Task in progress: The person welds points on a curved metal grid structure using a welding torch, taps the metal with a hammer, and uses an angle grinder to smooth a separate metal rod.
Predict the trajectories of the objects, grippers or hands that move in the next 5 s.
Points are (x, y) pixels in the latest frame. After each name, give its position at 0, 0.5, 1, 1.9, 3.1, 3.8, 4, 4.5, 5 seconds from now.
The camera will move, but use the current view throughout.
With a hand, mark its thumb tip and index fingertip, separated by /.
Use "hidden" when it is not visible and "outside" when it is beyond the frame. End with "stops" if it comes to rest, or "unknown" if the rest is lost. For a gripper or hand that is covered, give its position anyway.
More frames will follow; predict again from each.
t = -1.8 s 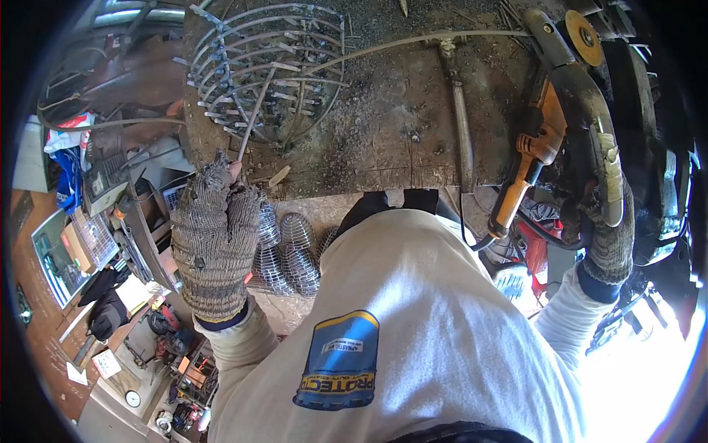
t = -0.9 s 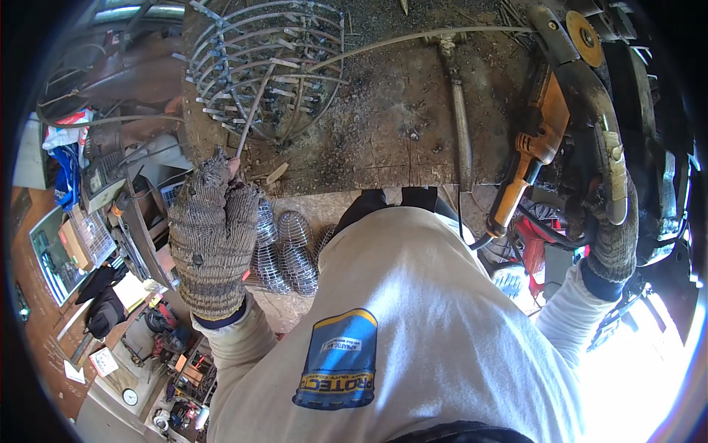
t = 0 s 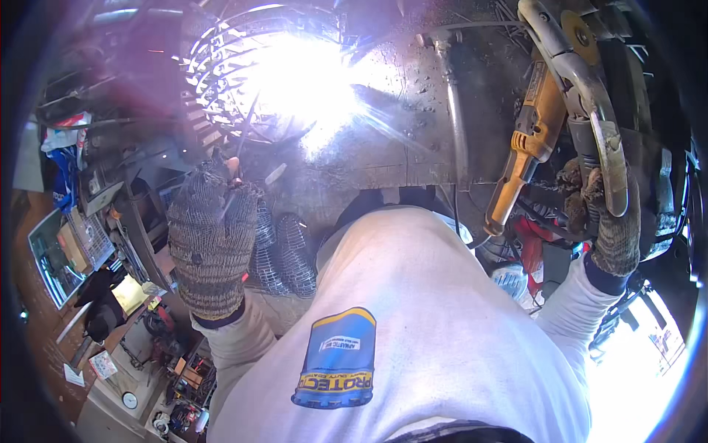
welding electrode holder: (583, 107) (601, 108) (595, 103) (592, 100) (598, 88) (597, 88) (597, 88) (587, 86) (595, 87)
right hand: (586, 188)/(609, 157) (605, 178)/(621, 148) (600, 181)/(610, 146) (592, 179)/(608, 144) (598, 161)/(609, 125) (598, 161)/(611, 123) (596, 155)/(611, 119) (602, 145)/(612, 121) (601, 151)/(617, 123)

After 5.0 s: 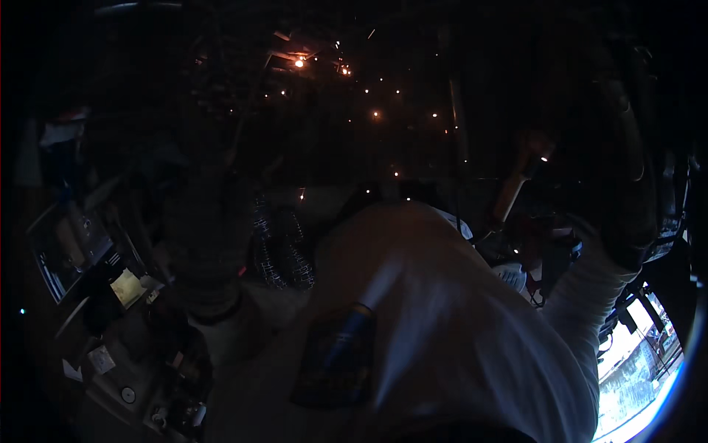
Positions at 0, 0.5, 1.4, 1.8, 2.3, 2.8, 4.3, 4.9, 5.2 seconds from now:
welding electrode holder: (602, 86) (601, 86) (599, 84) (601, 85) (598, 86) (585, 84) (593, 85) (594, 89) (595, 91)
left hand: (237, 176)/(226, 147) (238, 186)/(223, 153) (226, 178)/(213, 152) (232, 185)/(209, 156) (234, 176)/(230, 153) (223, 182)/(218, 161) (237, 180)/(224, 150) (238, 187)/(223, 157) (239, 187)/(223, 157)
right hand: (606, 152)/(623, 124) (600, 151)/(614, 117) (611, 150)/(629, 124) (604, 150)/(625, 123) (601, 157)/(622, 131) (598, 148)/(621, 123) (605, 151)/(617, 117) (593, 159)/(600, 116) (593, 158)/(604, 119)

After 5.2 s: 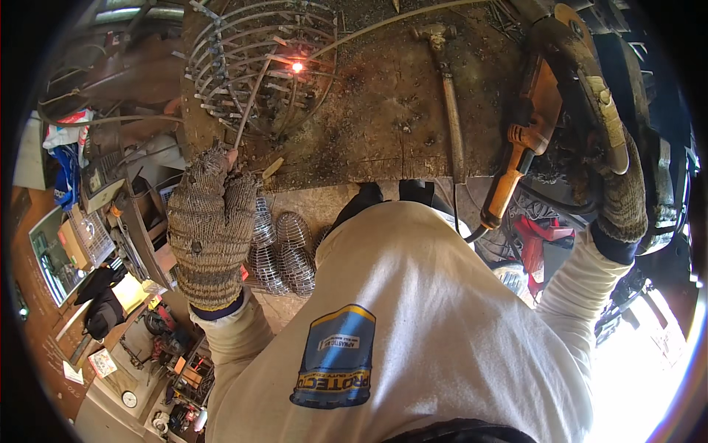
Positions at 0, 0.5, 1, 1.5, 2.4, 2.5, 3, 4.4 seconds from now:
welding electrode holder: (584, 84) (630, 131) (613, 380) (529, 327) (501, 285) (504, 283) (496, 295) (496, 295)
thin metal rod: (251, 103) (253, 101) (243, 102) (197, 88) (186, 105) (185, 105) (176, 120) (176, 86)
metal-handled hammer: (449, 91) (449, 91) (449, 91) (449, 91) (449, 91) (449, 91) (449, 91) (405, 108)
left hand: (245, 183)/(230, 155) (245, 176)/(233, 148) (218, 159)/(214, 131) (163, 145)/(161, 123) (301, 220)/(287, 173) (308, 219)/(300, 175) (212, 205)/(196, 181) (195, 146)/(188, 129)
right hand: (586, 150)/(595, 112) (602, 188)/(617, 154) (595, 371)/(631, 340) (517, 328)/(515, 328) (494, 273)/(493, 282) (494, 275)/(493, 284) (523, 278)/(536, 280) (379, 153)/(415, 110)

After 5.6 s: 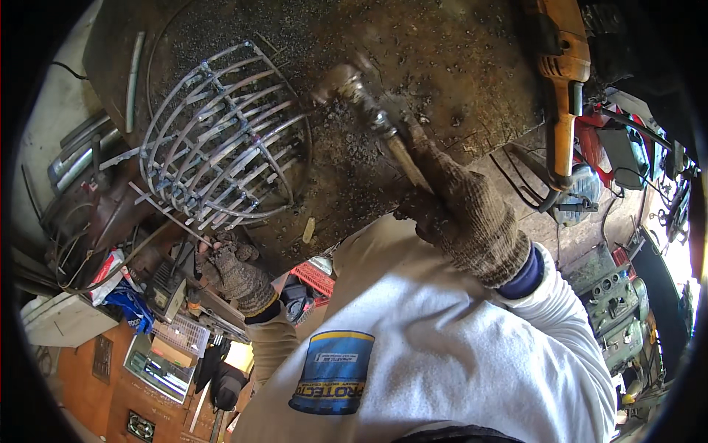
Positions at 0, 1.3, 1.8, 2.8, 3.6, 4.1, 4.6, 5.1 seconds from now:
thin metal rod: (169, 215) (171, 210) (171, 211) (95, 231) (178, 63) (163, 178) hidden hidden
metal-handled hammer: (387, 133) (421, 129) (364, 156) (438, 79) stops
orange angle grinder: (565, 55) (565, 55) (565, 55) (565, 55) (555, 30) (593, 92) (480, 133) (443, 162)
left hand: (217, 250)/(204, 239) (224, 249)/(206, 236) (226, 248)/(205, 236) (153, 262)/(136, 257) (152, 122)/(153, 103) (168, 305)/(138, 275) (529, 229)/(528, 182) (491, 220)/(486, 202)
right hand: (421, 196)/(411, 130) (406, 203)/(423, 142) (387, 221)/(393, 158) (496, 110)/(511, 48) (553, 120)/(543, 102) (526, 226)/(536, 182) (530, 265)/(557, 219) (490, 281)/(507, 224)

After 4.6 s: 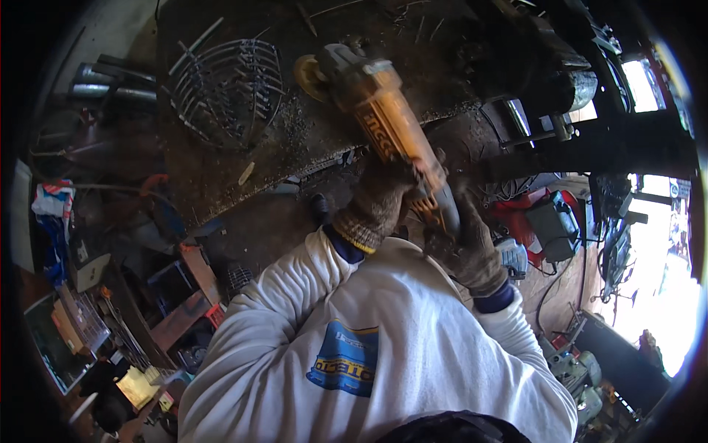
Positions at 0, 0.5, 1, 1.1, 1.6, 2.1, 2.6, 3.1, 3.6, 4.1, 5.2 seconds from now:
orange angle grinder: (384, 116) (357, 149) (353, 141) (350, 139) (349, 140) (348, 140) (346, 137) (346, 135) (337, 134) (337, 125) (431, 89)
left hand: (419, 172)/(420, 154) (394, 195)/(391, 181) (381, 175)/(379, 165) (381, 175)/(375, 163) (376, 187)/(382, 172) (387, 187)/(387, 182) (385, 183)/(385, 175) (384, 182)/(380, 167) (374, 177)/(378, 166) (368, 168)/(372, 159) (415, 132)/(408, 118)
right hand: (434, 232)/(450, 184) (396, 254)/(406, 189) (385, 239)/(388, 199) (384, 238)/(385, 198) (380, 233)/(390, 187) (383, 232)/(393, 178) (388, 231)/(392, 173) (394, 229)/(398, 172) (389, 226)/(389, 155) (387, 221)/(387, 150) (426, 187)/(431, 161)

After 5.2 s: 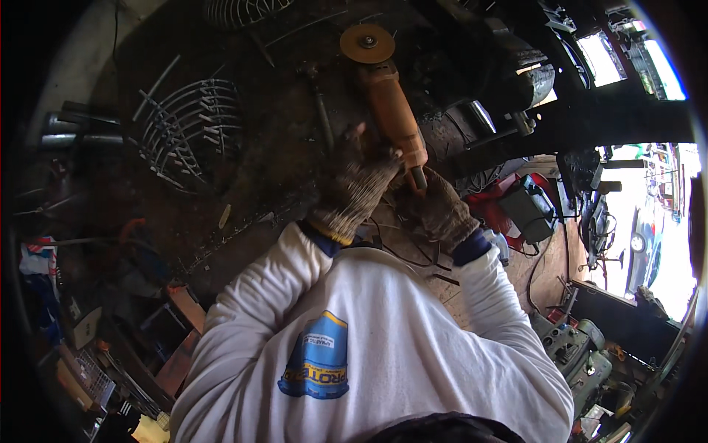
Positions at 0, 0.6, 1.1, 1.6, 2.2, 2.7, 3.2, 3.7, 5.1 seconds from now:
metal-handled hammer: (322, 109) (322, 109) (322, 109) (322, 109) (293, 143) (303, 147) (274, 168) (279, 158) (311, 164)
orange angle grinder: (391, 107) (379, 93) (382, 93) (330, 135) stops
left hand: (380, 153)/(372, 139) (302, 217)/(287, 196) (279, 230)/(261, 209) (189, 248)/(173, 235) (160, 214)/(147, 205) stops
right hand: (398, 203)/(399, 176) (378, 168)/(383, 165) (383, 174)/(395, 163) (342, 152)/(362, 120) (289, 167)/(297, 163) (289, 175)/(307, 163) (296, 180)/(299, 176) (271, 189)/(277, 183) (299, 194)/(317, 176)

